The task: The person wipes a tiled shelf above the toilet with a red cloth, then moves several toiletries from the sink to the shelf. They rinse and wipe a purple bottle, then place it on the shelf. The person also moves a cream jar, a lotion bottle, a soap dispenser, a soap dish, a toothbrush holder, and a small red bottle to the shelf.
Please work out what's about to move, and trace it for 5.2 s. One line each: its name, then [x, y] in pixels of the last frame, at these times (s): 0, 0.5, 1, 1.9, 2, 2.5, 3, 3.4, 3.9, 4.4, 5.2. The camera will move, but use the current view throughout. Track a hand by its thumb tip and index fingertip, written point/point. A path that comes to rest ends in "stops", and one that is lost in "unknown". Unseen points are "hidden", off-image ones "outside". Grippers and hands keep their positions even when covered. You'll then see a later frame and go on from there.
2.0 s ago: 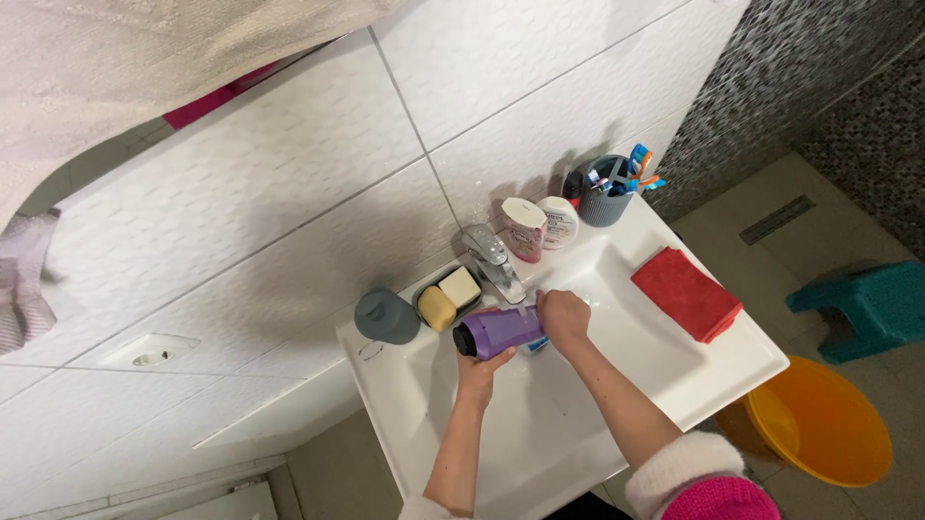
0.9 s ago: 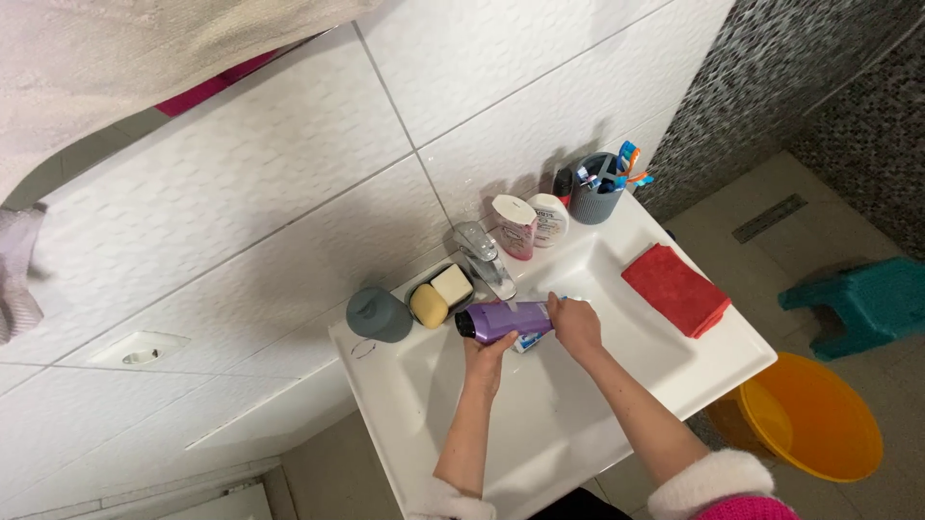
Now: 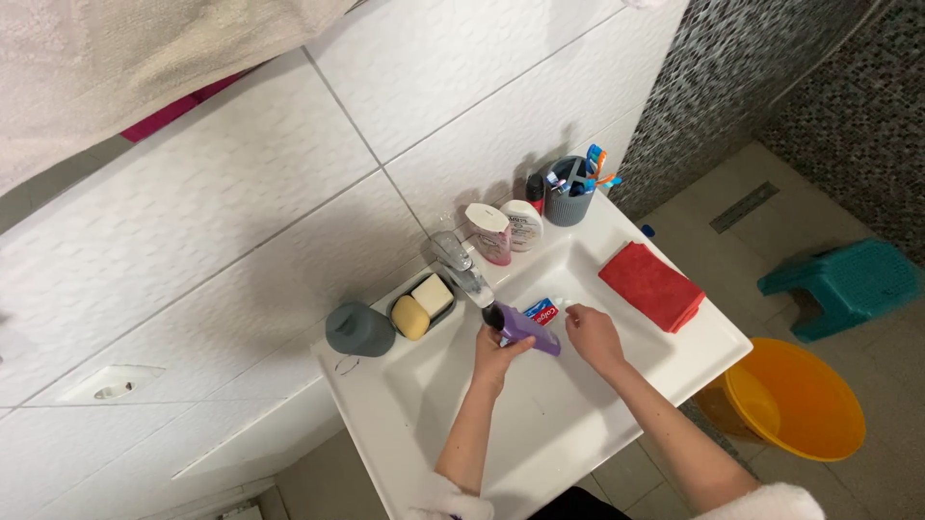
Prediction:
purple shampoo bottle: [523, 329] [586, 313] [582, 302] [596, 311] [597, 308] [603, 308] [599, 353] [555, 291] [571, 306] [544, 282] [555, 326]
red cloth: [652, 286] [638, 271] [616, 293] [636, 305] [639, 308] [618, 313] [606, 319] [630, 293] [544, 285] [564, 354] [616, 294]
left hand: [534, 343]/[510, 309] [607, 338]/[573, 289] [603, 331]/[578, 278] [609, 341]/[576, 286] [613, 336]/[578, 284] [627, 349]/[594, 291] [582, 351]/[617, 301] [546, 282]/[576, 294] [540, 283]/[592, 293] [506, 278]/[572, 303] [528, 311]/[573, 324]
right hand: [570, 319]/[569, 311] [639, 302]/[639, 275] [614, 286]/[619, 260] [644, 281]/[615, 285] [650, 274]/[615, 270] [636, 273]/[606, 281] [592, 311]/[586, 325] [636, 290]/[637, 270] [542, 332]/[542, 280] [587, 369]/[567, 352] [613, 294]/[597, 270]

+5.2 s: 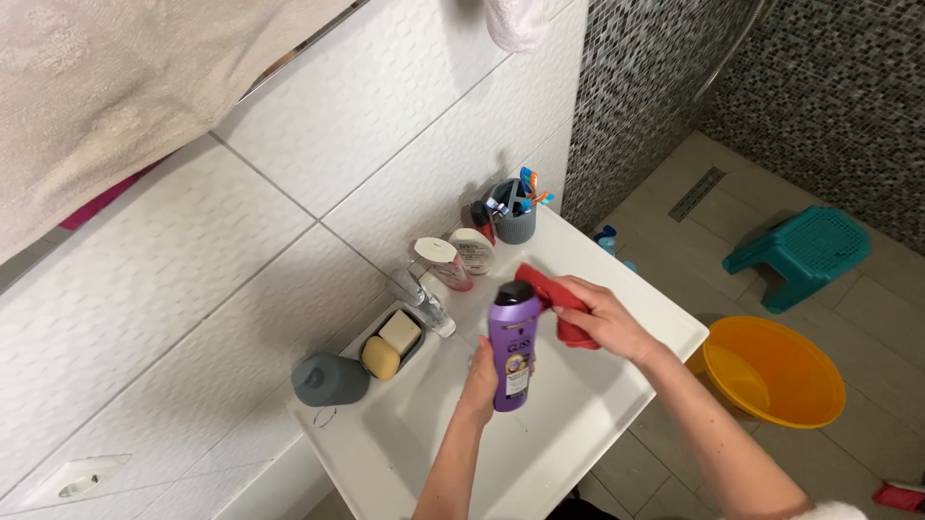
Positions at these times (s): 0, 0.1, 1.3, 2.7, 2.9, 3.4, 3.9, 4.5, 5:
purple shampoo bottle: [512, 347] [504, 344] [399, 455] hidden hidden hidden hidden hidden hidden
red cloth: [564, 306] [556, 299] [606, 284] stops
left hand: [482, 336]/[530, 341] [470, 329]/[529, 344] [349, 447]/[425, 455] outside outside outside outside outside outside
right hand: [557, 308]/[539, 287] [568, 306]/[551, 283] [417, 386]/[408, 365] unknown

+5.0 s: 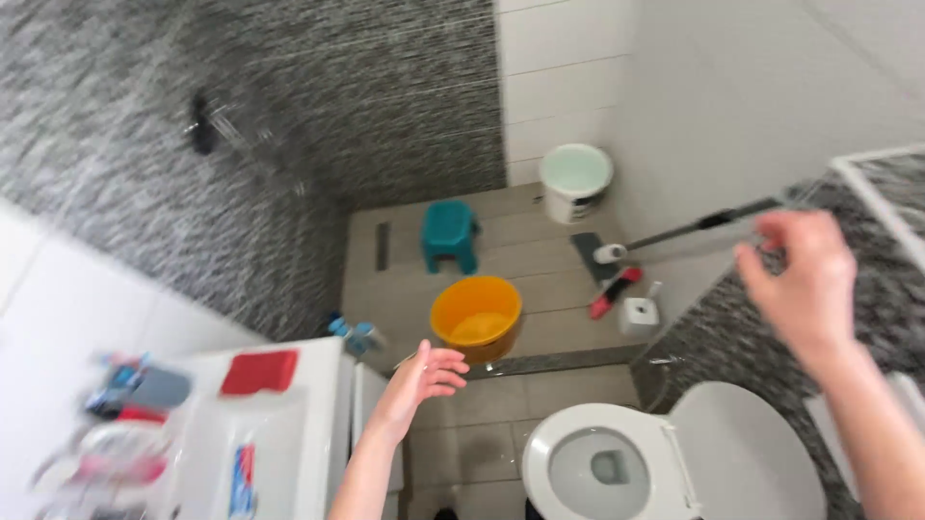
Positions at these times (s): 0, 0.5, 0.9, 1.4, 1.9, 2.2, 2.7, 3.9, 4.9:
pink lotion bottle: [121, 468] [121, 468] [121, 468] [117, 463] [115, 467] [164, 449] [352, 370] outside outside
left hand: [427, 341]/[463, 360] [224, 482]/[259, 476] outside outside outside [138, 500]/[106, 484] [324, 406]/[319, 377] [635, 388]/[644, 382] [602, 370]/[609, 364]
right hand: [749, 247]/[763, 226] [316, 408]/[310, 401] [120, 504]/[115, 492] [74, 487]/[52, 452] [79, 480]/[34, 452] [119, 463]/[84, 425] [323, 377]/[311, 336] outside outside

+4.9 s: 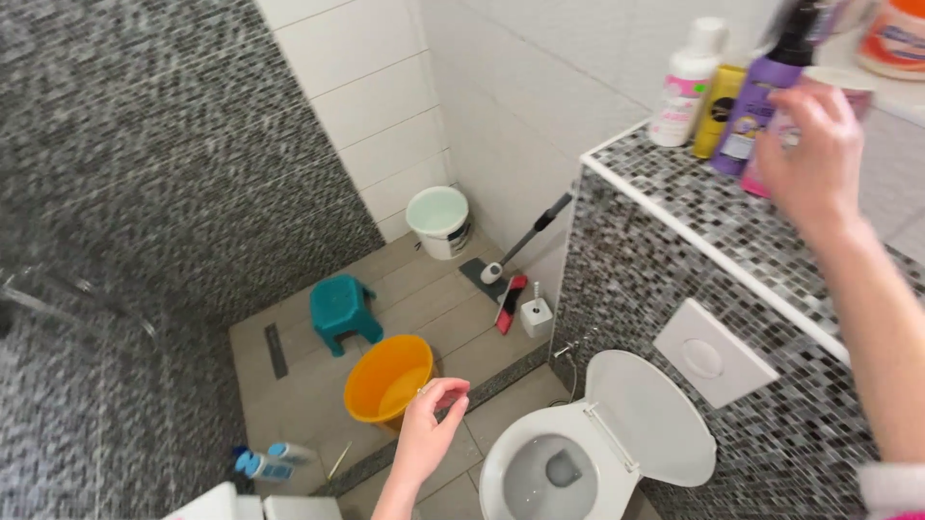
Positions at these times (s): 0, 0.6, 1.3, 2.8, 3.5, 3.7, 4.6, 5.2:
white oval bottle: outside outside outside outside [318, 403] [423, 355] [846, 180] [846, 170]
left hand: [467, 399]/[472, 390] outside outside outside outside [391, 510]/[405, 498] [520, 432]/[527, 426] [521, 425]/[528, 420]
right hand: [777, 128]/[772, 98] [361, 405]/[347, 395] outside outside [351, 379]/[333, 361] [454, 333]/[437, 312] [890, 157]/[883, 129] [884, 147]/[899, 113]

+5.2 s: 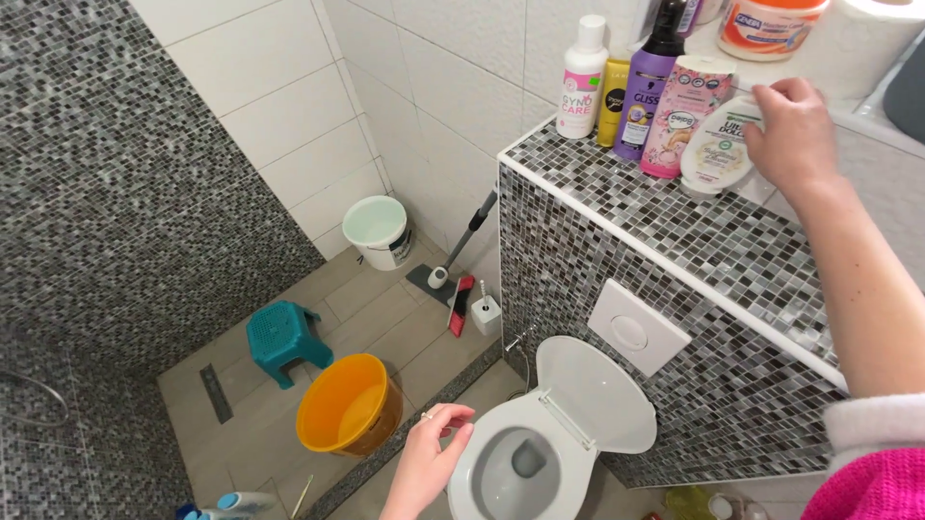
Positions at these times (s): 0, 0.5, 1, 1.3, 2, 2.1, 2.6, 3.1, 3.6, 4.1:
white oval bottle: [723, 146] [680, 202] stops
left hand: [468, 426]/[475, 419] [435, 460]/[441, 450] outside outside outside outside outside outside outside outside
right hand: [749, 124]/[757, 93] [516, 236]/[508, 220] [213, 497]/[194, 490] outside outside outside outside outside outside outside

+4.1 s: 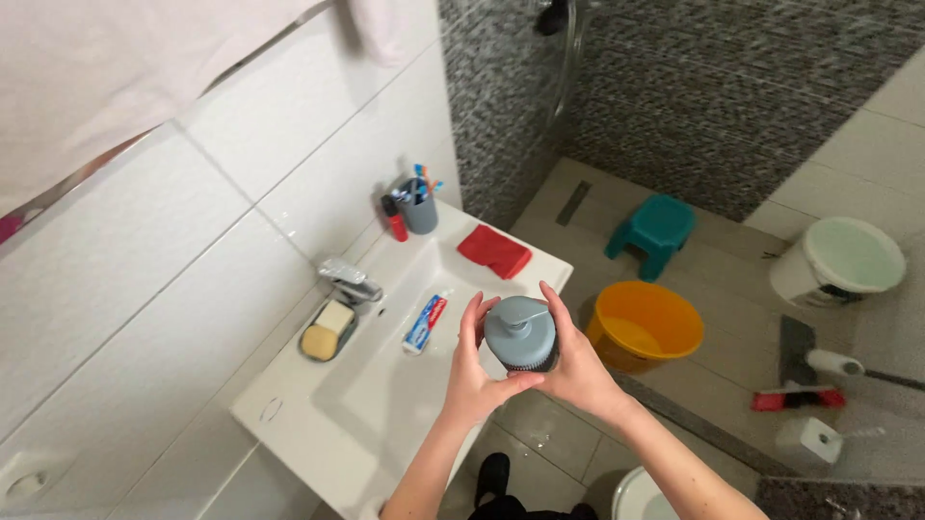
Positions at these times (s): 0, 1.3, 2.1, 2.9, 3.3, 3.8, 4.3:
gray soap dispenser: [522, 335] outside outside hidden hidden hidden hidden
left hand: [545, 382]/[479, 293] outside outside [562, 402]/[566, 391] [406, 380]/[381, 360] [347, 344]/[294, 316] [350, 339]/[312, 304]

